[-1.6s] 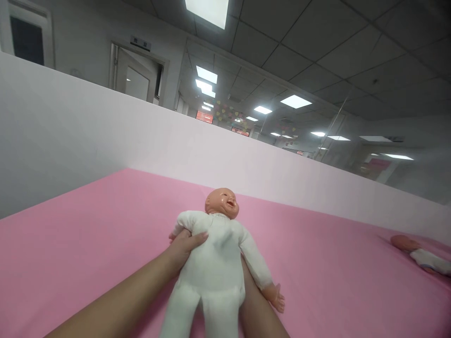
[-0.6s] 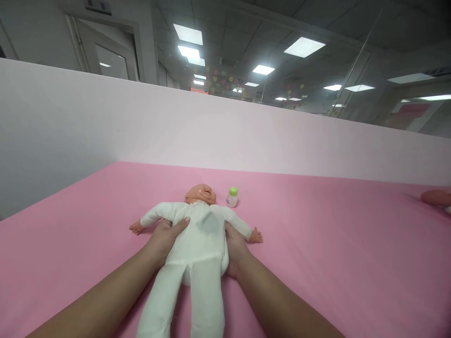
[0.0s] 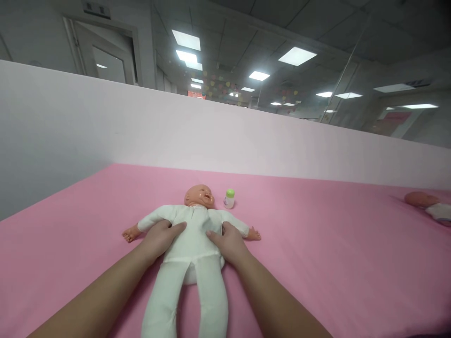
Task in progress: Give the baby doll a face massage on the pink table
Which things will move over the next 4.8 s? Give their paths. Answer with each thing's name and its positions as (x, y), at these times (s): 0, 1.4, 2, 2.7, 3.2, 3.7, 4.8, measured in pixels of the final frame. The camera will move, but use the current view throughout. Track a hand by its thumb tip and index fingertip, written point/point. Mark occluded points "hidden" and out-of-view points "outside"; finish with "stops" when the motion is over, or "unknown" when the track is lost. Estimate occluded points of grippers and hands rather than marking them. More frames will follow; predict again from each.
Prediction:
left hand: (185, 222)/(177, 231) (194, 188)/(190, 184) (196, 193)/(190, 189) (194, 193)/(191, 189) unknown

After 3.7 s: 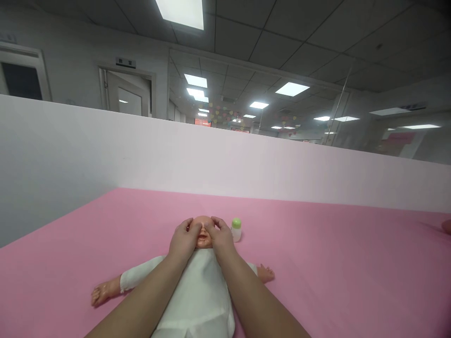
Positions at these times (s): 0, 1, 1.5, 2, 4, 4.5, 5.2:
baby doll in white onesie: (200, 293) (200, 290) (199, 297) (199, 294) (204, 304) (203, 309) (196, 305)

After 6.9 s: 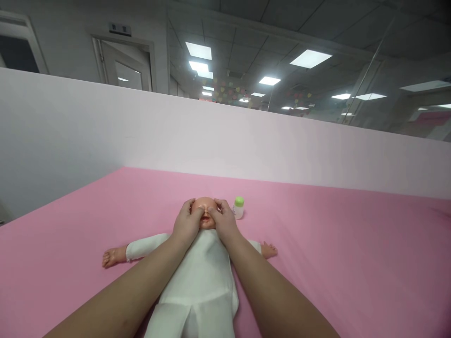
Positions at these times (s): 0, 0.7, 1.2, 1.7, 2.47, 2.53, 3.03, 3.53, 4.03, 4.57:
baby doll in white onesie: (201, 273) (200, 272) (201, 273) (201, 273) (201, 263) (201, 262) (200, 257) stops
right hand: (210, 207)/(214, 200) (215, 205)/(214, 200) (208, 207)/(214, 201) (216, 204)/(214, 199) (203, 218)/(219, 193) (204, 215)/(219, 193) (210, 207)/(215, 195) (210, 208)/(214, 195) (204, 214)/(213, 196) (212, 208)/(213, 197)

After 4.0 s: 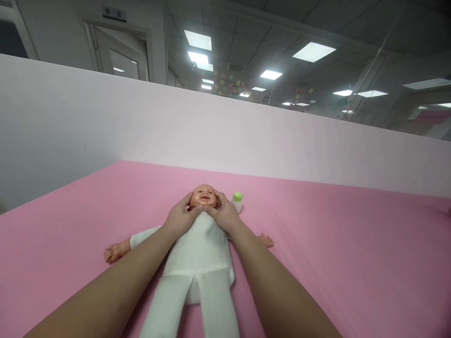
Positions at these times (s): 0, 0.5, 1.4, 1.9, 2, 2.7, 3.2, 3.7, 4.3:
left hand: (203, 206)/(194, 192) (196, 200)/(193, 192) (203, 205)/(195, 192) (194, 198)/(193, 192) (193, 197)/(193, 192) (204, 205)/(193, 192) (197, 202)/(191, 192) (194, 198)/(192, 193) (204, 205)/(193, 192)
right hand: (204, 208)/(213, 190) (212, 202)/(213, 191) (207, 207)/(214, 192) (214, 200)/(214, 191) (214, 199)/(214, 191) (205, 208)/(213, 193) (210, 203)/(213, 192) (214, 199)/(213, 193) (205, 206)/(213, 192)

